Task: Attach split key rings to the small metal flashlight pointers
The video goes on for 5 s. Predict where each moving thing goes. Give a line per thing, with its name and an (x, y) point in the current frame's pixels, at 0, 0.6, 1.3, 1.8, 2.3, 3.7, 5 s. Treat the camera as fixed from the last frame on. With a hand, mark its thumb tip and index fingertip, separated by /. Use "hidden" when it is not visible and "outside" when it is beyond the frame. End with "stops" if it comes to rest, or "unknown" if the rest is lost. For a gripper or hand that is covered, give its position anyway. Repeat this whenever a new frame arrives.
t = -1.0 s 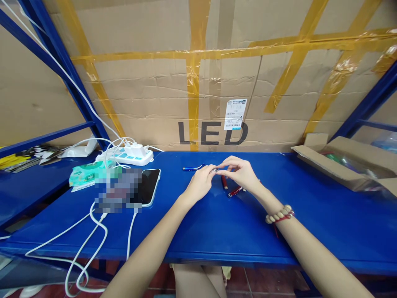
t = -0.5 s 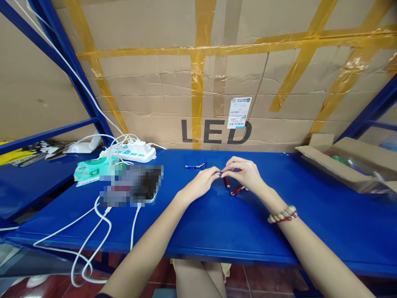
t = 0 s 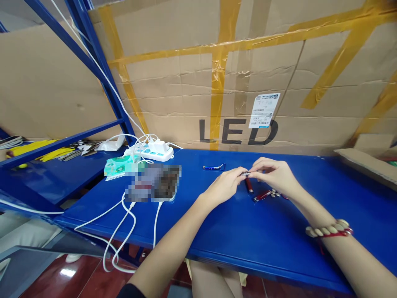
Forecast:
left hand: (246, 176)/(250, 176) (241, 177)/(244, 175) (239, 179)/(239, 178) (241, 179)/(242, 179) (244, 181)/(242, 181) (242, 173)/(246, 172) (246, 175)/(249, 173)

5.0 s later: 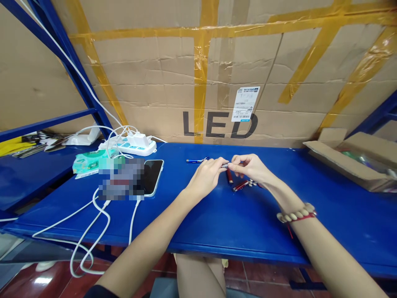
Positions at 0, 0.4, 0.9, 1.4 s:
right hand: (226, 170)/(233, 171) (223, 167)/(230, 171) (225, 165)/(224, 162) (227, 164)/(227, 164)

